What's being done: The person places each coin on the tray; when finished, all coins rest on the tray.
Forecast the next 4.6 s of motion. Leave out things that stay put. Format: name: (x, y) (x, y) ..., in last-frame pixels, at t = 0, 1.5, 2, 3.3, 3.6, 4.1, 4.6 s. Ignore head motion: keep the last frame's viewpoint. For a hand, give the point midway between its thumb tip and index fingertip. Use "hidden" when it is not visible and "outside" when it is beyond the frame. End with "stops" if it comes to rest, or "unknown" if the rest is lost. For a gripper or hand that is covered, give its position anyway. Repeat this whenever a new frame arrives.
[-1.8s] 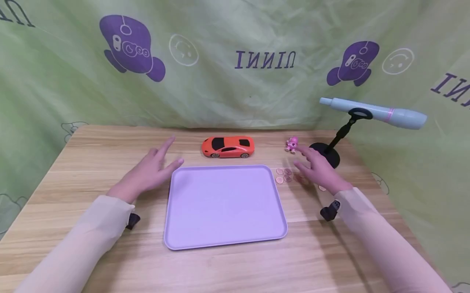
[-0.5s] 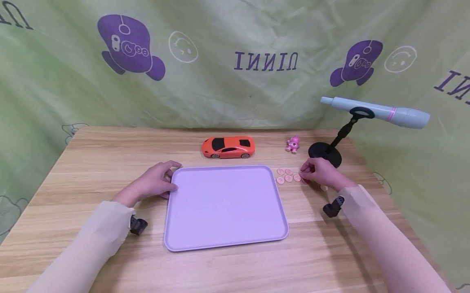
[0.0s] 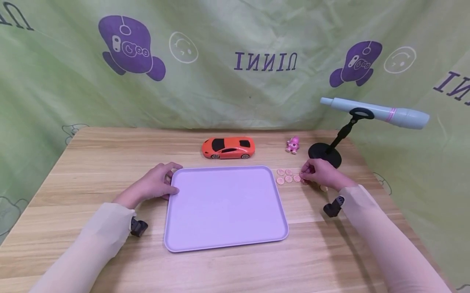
pink coin: hidden (307, 172) (307, 172) (257, 167) (229, 170) (202, 177) (193, 180)
right hand: (302, 176) (308, 173) (308, 174) (256, 167) (228, 171) (200, 178) (192, 180)

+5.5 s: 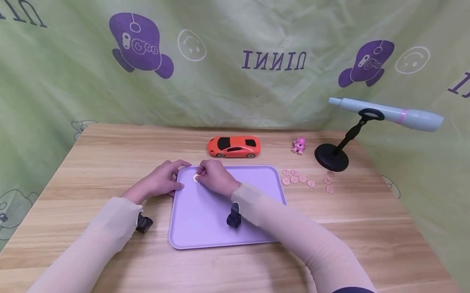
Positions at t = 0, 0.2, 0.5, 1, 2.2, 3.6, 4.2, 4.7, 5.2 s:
pink coin: (330, 174) (330, 174) (330, 174) (330, 174) (332, 176) (339, 182) (315, 174) (261, 170) (222, 174)
right hand: (196, 177) (195, 177) (200, 176) (254, 172) (335, 181) (339, 184) (316, 174) (261, 169) (221, 174)

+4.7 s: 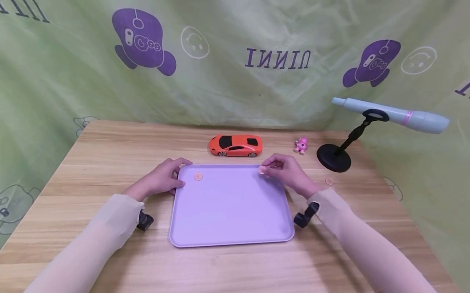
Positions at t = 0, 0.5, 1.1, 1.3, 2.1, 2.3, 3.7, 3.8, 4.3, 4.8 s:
pink coin: (262, 169) (223, 173) (213, 176) stops
right hand: (262, 169) (222, 172) (213, 174) (213, 174) (217, 175) (224, 175) (329, 183) stops

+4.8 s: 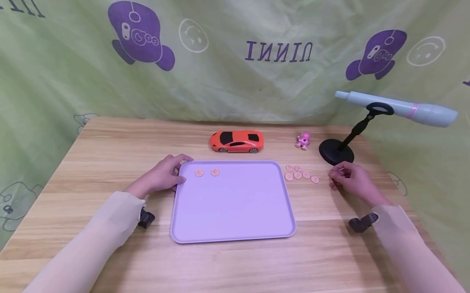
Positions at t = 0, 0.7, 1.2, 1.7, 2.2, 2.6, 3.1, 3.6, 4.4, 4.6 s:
pink coin: (333, 173) (304, 168) (263, 169) (238, 170) (229, 172) stops
right hand: (332, 176) (306, 167) (265, 168) (239, 170) (228, 171) (227, 170) (228, 171) (227, 171) (240, 169) (255, 168)

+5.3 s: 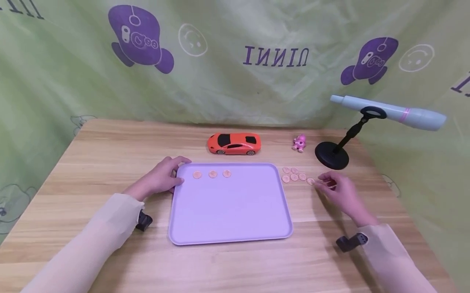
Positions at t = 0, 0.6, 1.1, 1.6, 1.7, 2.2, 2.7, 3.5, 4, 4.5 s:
pink coin: (329, 187) (329, 187) (331, 188) (324, 182) (318, 180) (284, 170) (251, 173) (242, 173) stops
right hand: (319, 184) (328, 189) (329, 189) (324, 181) (319, 179) (284, 171) (251, 173) (242, 172) (243, 173) (258, 175)

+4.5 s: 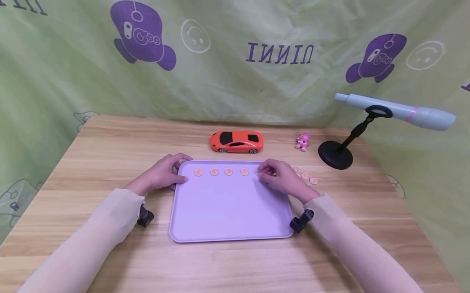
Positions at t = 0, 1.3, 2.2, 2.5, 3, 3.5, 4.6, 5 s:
pink coin: (313, 181) (313, 179) (315, 179) (304, 172) (272, 169) (259, 170) stops
right hand: (260, 174) (314, 179) (315, 179) (304, 172) (272, 169) (259, 171) (259, 172) (271, 167)

